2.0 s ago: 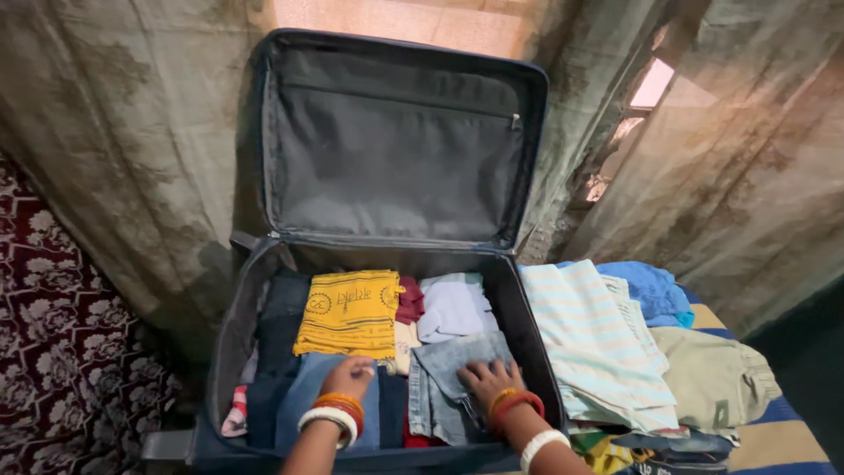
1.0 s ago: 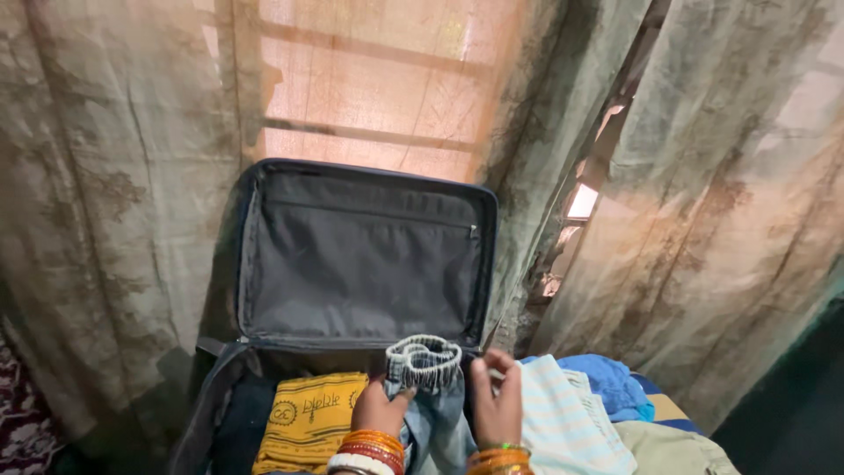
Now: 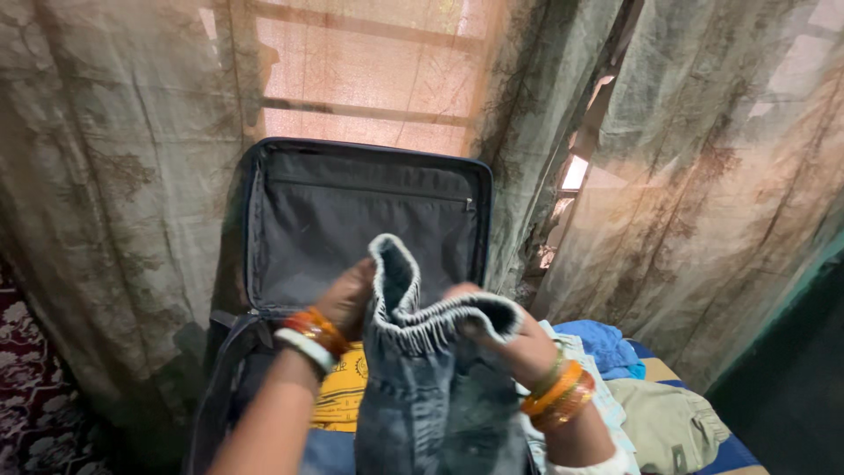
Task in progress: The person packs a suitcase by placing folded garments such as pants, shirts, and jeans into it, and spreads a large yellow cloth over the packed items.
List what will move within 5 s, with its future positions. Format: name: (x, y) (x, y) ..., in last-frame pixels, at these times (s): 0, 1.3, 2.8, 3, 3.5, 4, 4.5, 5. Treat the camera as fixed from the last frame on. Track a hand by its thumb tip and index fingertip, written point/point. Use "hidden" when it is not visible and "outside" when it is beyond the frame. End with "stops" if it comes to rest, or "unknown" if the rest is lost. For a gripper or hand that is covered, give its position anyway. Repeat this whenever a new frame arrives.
light blue denim jeans with elastic waistband: (433, 398) (473, 421) (615, 409) (615, 388) stops
yellow printed cloth: (340, 389) (340, 389) (340, 389) (340, 389) (340, 389) (340, 389) (324, 387) (323, 386)
left hand: (379, 276)/(396, 271) (465, 385)/(474, 374) (560, 432)/(540, 401) (548, 426)/(541, 401) (363, 407)/(355, 392) (306, 446)/(263, 418) (307, 440)/(263, 414) (301, 438)/(267, 419)
right hand: (464, 334)/(448, 311) (483, 365)/(484, 335) outside outside/(643, 469) (434, 459)/(426, 447) (348, 446)/(342, 433) (336, 408)/(346, 400) (339, 398)/(346, 397)

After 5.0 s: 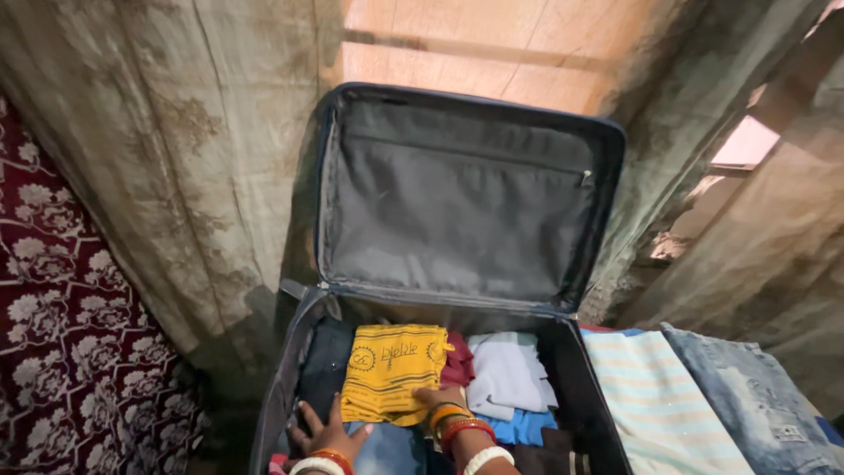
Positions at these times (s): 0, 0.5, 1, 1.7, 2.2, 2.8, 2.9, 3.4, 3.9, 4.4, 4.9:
yellow printed cloth: (396, 372) (414, 421) (434, 451) (430, 453) (361, 422) (448, 432) (450, 432) (448, 439) (447, 448) (444, 437) (492, 471)
left hand: (372, 427)/(336, 398) (302, 403)/(334, 401) (408, 464)/(407, 431) (400, 451)/(403, 426) (320, 418)/(331, 414) (349, 418)/(350, 409) (355, 418)/(346, 409) (347, 433)/(330, 416) (384, 442)/(378, 405) (409, 459)/(394, 413) (461, 441)/(455, 394)
right hand: (412, 386)/(418, 383) (469, 440)/(445, 425) outside (495, 454)/(501, 449) (451, 461)/(467, 443) (553, 456)/(577, 440) (538, 458)/(554, 435) outside/(466, 446) outside/(471, 467) (543, 439)/(541, 433) (602, 415)/(590, 401)

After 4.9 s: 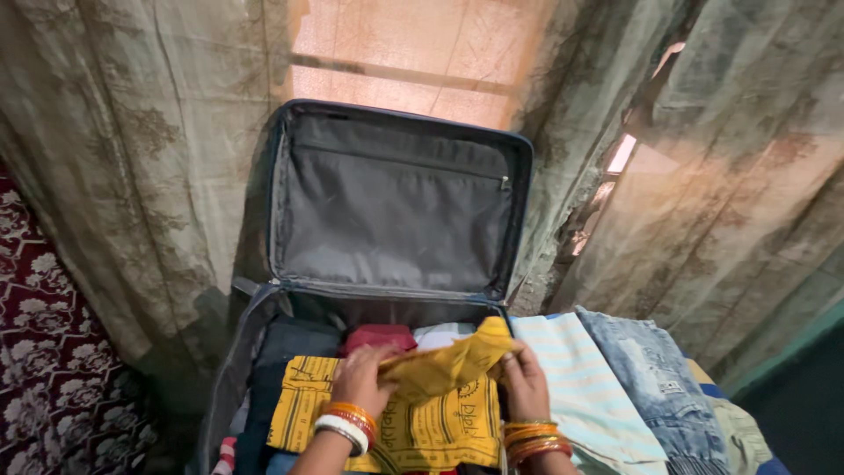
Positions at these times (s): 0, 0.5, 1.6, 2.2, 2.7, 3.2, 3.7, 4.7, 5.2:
yellow printed cloth: (415, 396) (445, 369) (413, 407) (416, 399) (410, 399) (422, 397) (367, 391) (378, 373) (380, 318)
left hand: (394, 384)/(389, 346) (413, 335)/(423, 334) (406, 352)/(409, 359) (351, 361)/(355, 346) (356, 338)/(357, 324) (444, 345)/(449, 334) (316, 293)/(308, 290) (378, 288)/(382, 272) (290, 318)/(309, 314)
right hand: (507, 356)/(499, 347) (524, 356)/(555, 333) (465, 368)/(473, 371) (524, 336)/(522, 338) (499, 338)/(496, 343) (460, 342)/(455, 325) (424, 412)/(441, 391) (424, 437)/(418, 421) (539, 334)/(535, 313)

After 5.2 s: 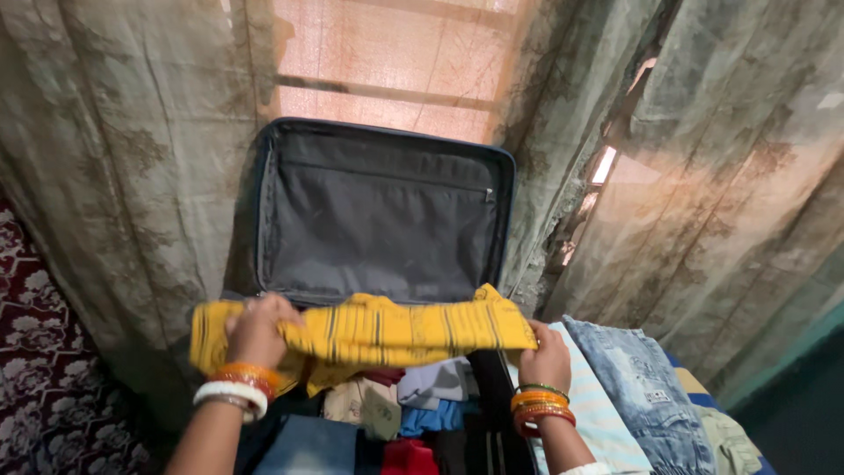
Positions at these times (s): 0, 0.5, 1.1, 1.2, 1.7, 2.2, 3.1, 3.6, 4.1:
yellow printed cloth: (369, 332) (390, 413) (370, 404) (366, 396) (419, 380) (459, 415) (487, 399) (490, 367) (474, 384)
left hand: (280, 332)/(299, 328) (398, 433)/(397, 404) (440, 415)/(454, 409) (436, 385)/(449, 385) (469, 413)/(491, 401) (549, 463)/(546, 463) (472, 317)/(471, 317) (498, 325)/(475, 281) (533, 382)/(522, 356)
right hand: (529, 347)/(524, 326) (529, 424)/(513, 421) (519, 462)/(505, 401) (524, 458)/(512, 404) (639, 358)/(630, 318) (682, 461)/(684, 437) (637, 358)/(644, 351) (598, 327)/(619, 310) (551, 397)/(568, 365)

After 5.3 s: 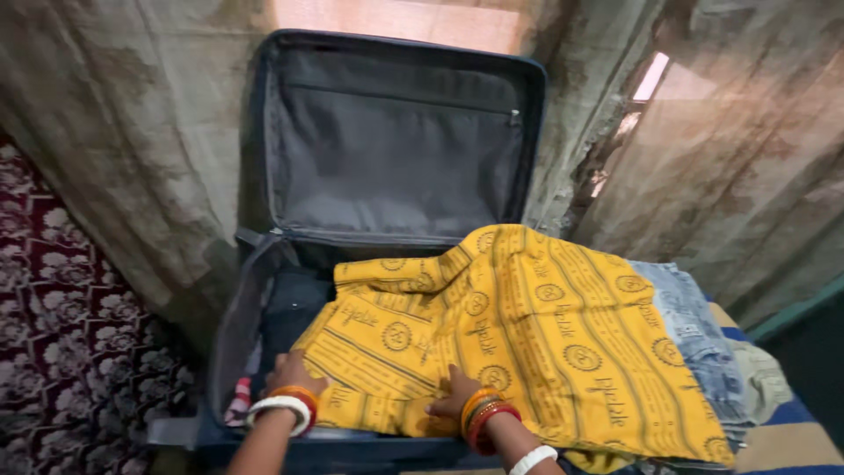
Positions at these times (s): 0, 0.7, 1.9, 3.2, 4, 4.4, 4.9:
yellow printed cloth: (501, 343) (486, 338) (473, 319) stops
left hand: (330, 377)/(301, 349) (314, 331)/(301, 325) (320, 290)/(304, 273) (475, 356)/(475, 312) (481, 360)/(470, 350) (507, 317)/(512, 286) (512, 370)/(533, 342)
right hand: (429, 409)/(450, 370) (383, 421)/(383, 392) (386, 391)/(386, 381) (477, 364)/(485, 346) (675, 391)/(672, 374) (653, 322)/(675, 298) (654, 346)/(683, 346)

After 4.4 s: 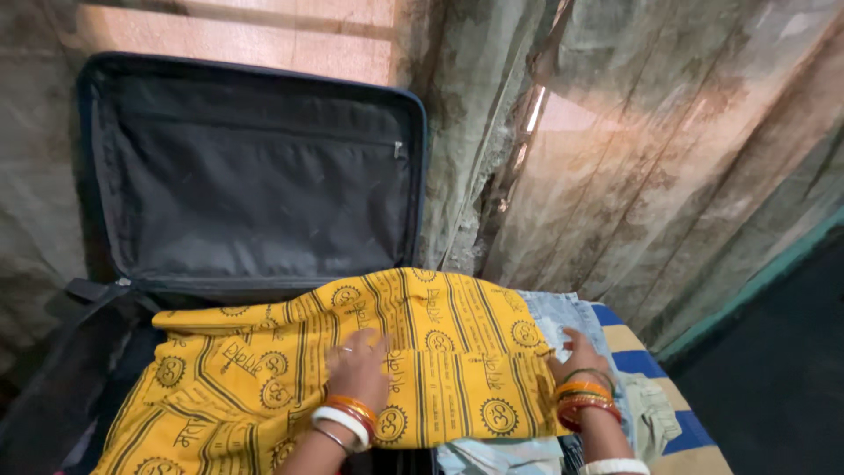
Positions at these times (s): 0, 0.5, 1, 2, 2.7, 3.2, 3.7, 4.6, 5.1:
yellow printed cloth: (350, 376) (356, 379) (373, 381) (380, 388) (364, 367) (377, 351) (373, 343) (388, 377) (375, 403)
left hand: (384, 377)/(390, 339) (399, 434)/(423, 398) (323, 440)/(328, 419) (229, 405)/(216, 388) (179, 316)/(180, 313) (226, 336)/(230, 335) (205, 294)/(212, 291) (212, 425)/(216, 409) (176, 422)/(184, 400)
right hand: (548, 361)/(569, 332) (550, 387)/(582, 382) (531, 386)/(543, 362) outside/(305, 467) (306, 342)/(301, 325) (280, 324)/(302, 308) (265, 328)/(306, 307) (265, 454)/(262, 441) outside/(242, 472)

